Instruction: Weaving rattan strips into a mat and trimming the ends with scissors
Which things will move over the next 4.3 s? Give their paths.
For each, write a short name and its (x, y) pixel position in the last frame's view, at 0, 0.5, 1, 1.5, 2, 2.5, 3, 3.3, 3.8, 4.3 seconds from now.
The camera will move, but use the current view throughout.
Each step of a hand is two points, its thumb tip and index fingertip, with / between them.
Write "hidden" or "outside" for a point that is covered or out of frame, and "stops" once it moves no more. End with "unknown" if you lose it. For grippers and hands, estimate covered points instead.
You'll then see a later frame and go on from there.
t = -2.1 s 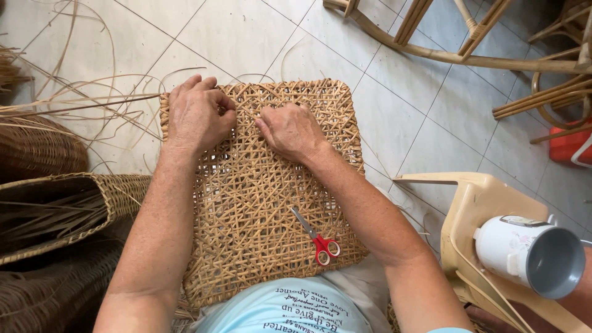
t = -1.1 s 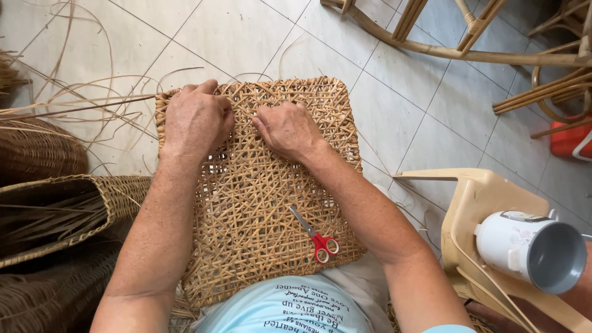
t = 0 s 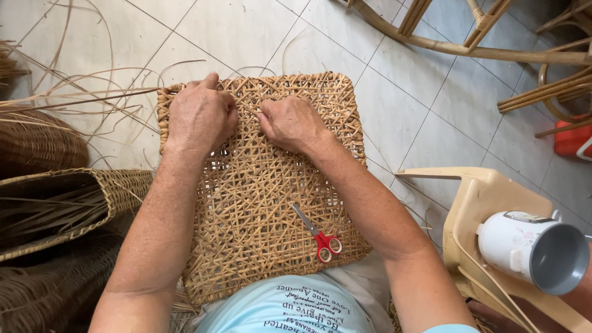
right hand: (262, 114)/(276, 122) (262, 110)/(272, 123) (262, 110)/(271, 123) (262, 109)/(269, 122) (261, 109)/(270, 120) (261, 109)/(269, 120) (261, 110)/(271, 114) (261, 111)/(269, 115) (260, 112)/(265, 113) (258, 112)/(264, 113)

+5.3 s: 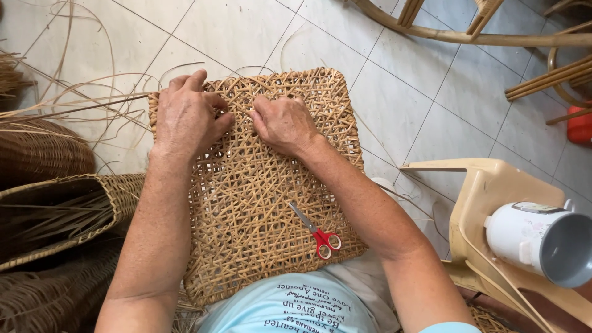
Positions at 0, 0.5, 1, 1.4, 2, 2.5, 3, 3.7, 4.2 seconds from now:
left hand: (231, 115)/(222, 111) (230, 116)/(220, 111) (231, 114)/(219, 111) (232, 114)/(221, 108) (234, 116)/(220, 108) (232, 113)/(222, 111) (219, 102)/(215, 104) stops
right hand: (254, 112)/(264, 116) (256, 113)/(264, 117) (255, 111)/(261, 112) (254, 111)/(257, 110) (252, 110)/(254, 107) (252, 110)/(255, 108) stops

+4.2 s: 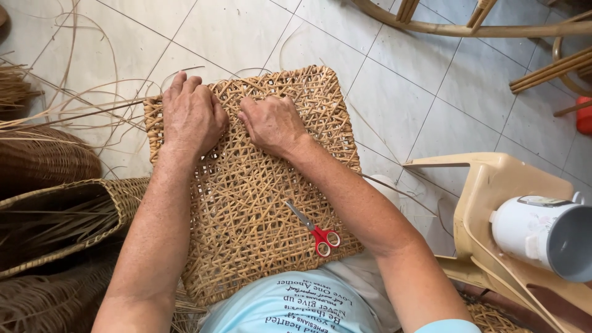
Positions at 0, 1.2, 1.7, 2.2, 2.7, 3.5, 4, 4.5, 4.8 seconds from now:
thin rattan weaving strip: (233, 112) (231, 113) (230, 112) (228, 113) (206, 102) (198, 91) (206, 100) (194, 91) (196, 95)
left hand: (214, 106)/(207, 105) (208, 107)/(203, 104) (206, 108)/(206, 107) (204, 103)/(203, 108) (187, 86)/(186, 84) (179, 70)/(175, 85) (202, 94)/(200, 94) (172, 70)/(177, 67) (159, 66)/(185, 67)

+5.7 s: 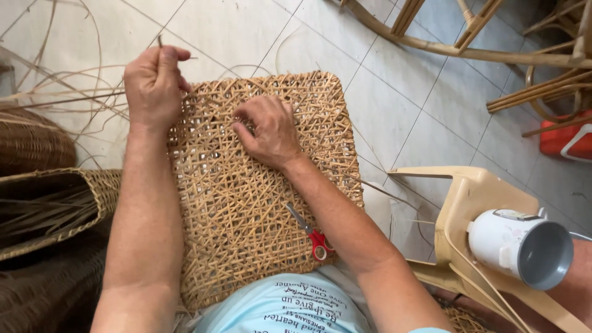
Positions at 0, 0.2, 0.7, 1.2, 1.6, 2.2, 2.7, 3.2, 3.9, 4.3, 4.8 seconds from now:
square woven rattan mat: (258, 186) (257, 185) (261, 188) (262, 183) (269, 176) (289, 178) (300, 187) (304, 194) (300, 253) (295, 217) (286, 221)
red-handled scissors: (315, 238) (315, 238) (315, 238) (315, 238) (315, 238) (322, 246) (334, 252) (354, 281) (353, 327) stops
thin rattan weaving strip: (163, 44) (156, 49) (194, 72) (223, 79) (255, 74) (255, 74) (255, 74) (255, 74) (255, 74) (255, 74) (248, 103)
left hand: (171, 46)/(189, 58) (170, 52)/(186, 59) (188, 49)/(193, 48) (186, 68)/(183, 82) (189, 64)/(188, 68) (211, 52)/(211, 54) (219, 62)/(220, 59) (222, 62)/(222, 56) (228, 133)/(232, 113) (258, 160)/(262, 95) (252, 156)/(275, 91)
right hand: (235, 122)/(237, 121) (239, 118)/(239, 114) (212, 91)/(203, 89) (229, 88)/(217, 87) (286, 163)/(289, 154) (324, 257)/(323, 254) (330, 252)/(335, 239) (352, 285)/(342, 273) (366, 142)/(356, 76) (325, 123)/(308, 85) (273, 148)/(266, 144)

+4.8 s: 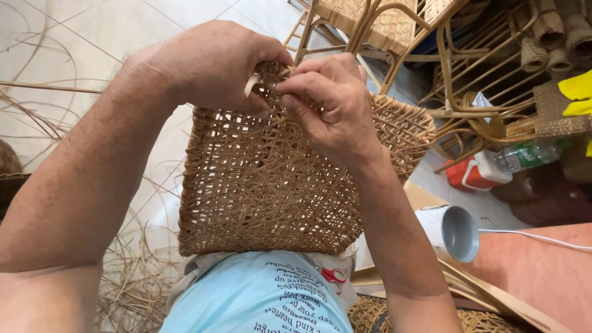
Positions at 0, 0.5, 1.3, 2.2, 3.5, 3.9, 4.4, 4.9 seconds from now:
thin rattan weaving strip: (253, 85) (329, 102) (304, 103) (335, 83) (306, 116) (308, 115) (299, 124) (303, 107)
left hand: (256, 119)/(278, 73) (252, 113)/(287, 62) (251, 110)/(289, 54) (253, 108)/(286, 62) (253, 109)/(284, 66) (249, 109)/(282, 68) (242, 103)/(276, 65) (242, 101)/(276, 67)
right hand: (283, 95)/(280, 92) (319, 122)/(332, 107) (314, 90)/(309, 83) (335, 91)/(333, 71) (328, 111)/(325, 101) (323, 103)/(322, 96) (302, 130)/(300, 121) (312, 101)/(308, 100)

